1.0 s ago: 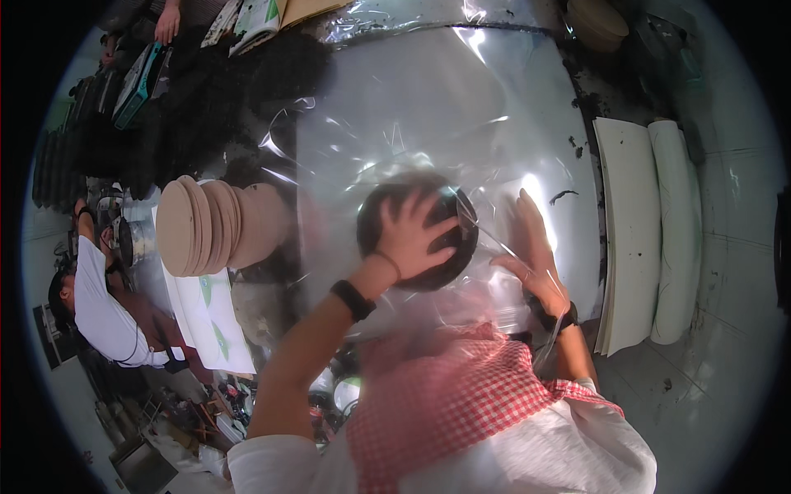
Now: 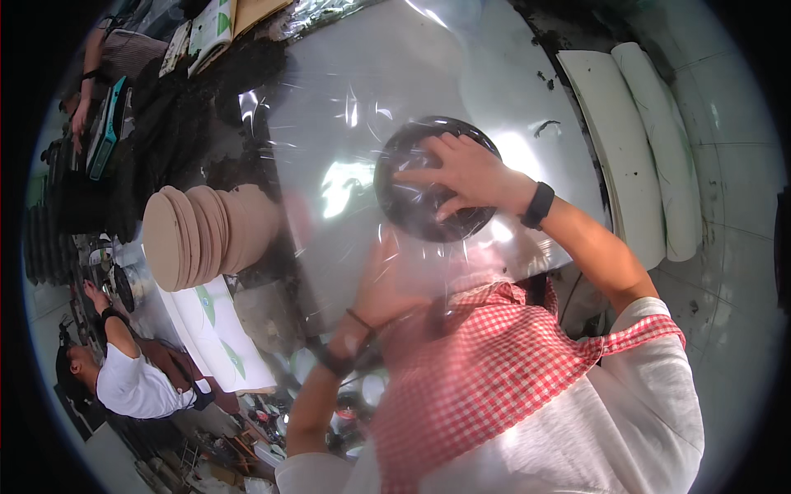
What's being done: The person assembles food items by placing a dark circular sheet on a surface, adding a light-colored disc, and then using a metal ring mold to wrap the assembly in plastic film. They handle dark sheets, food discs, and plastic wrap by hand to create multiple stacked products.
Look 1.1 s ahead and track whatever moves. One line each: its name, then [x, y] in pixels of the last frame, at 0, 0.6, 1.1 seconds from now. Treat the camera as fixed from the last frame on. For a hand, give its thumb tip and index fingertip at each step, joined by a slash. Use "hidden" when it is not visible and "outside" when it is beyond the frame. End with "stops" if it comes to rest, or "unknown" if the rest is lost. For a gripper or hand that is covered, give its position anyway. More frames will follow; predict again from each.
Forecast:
clear plastic film sheet: [395, 198] [431, 189] [434, 181]
left hand: [422, 293]/[408, 237] [434, 185]/[428, 182] [452, 192]/[449, 140]
right hand: [435, 219]/[397, 173] [460, 200]/[442, 169] [448, 183]/[454, 173]

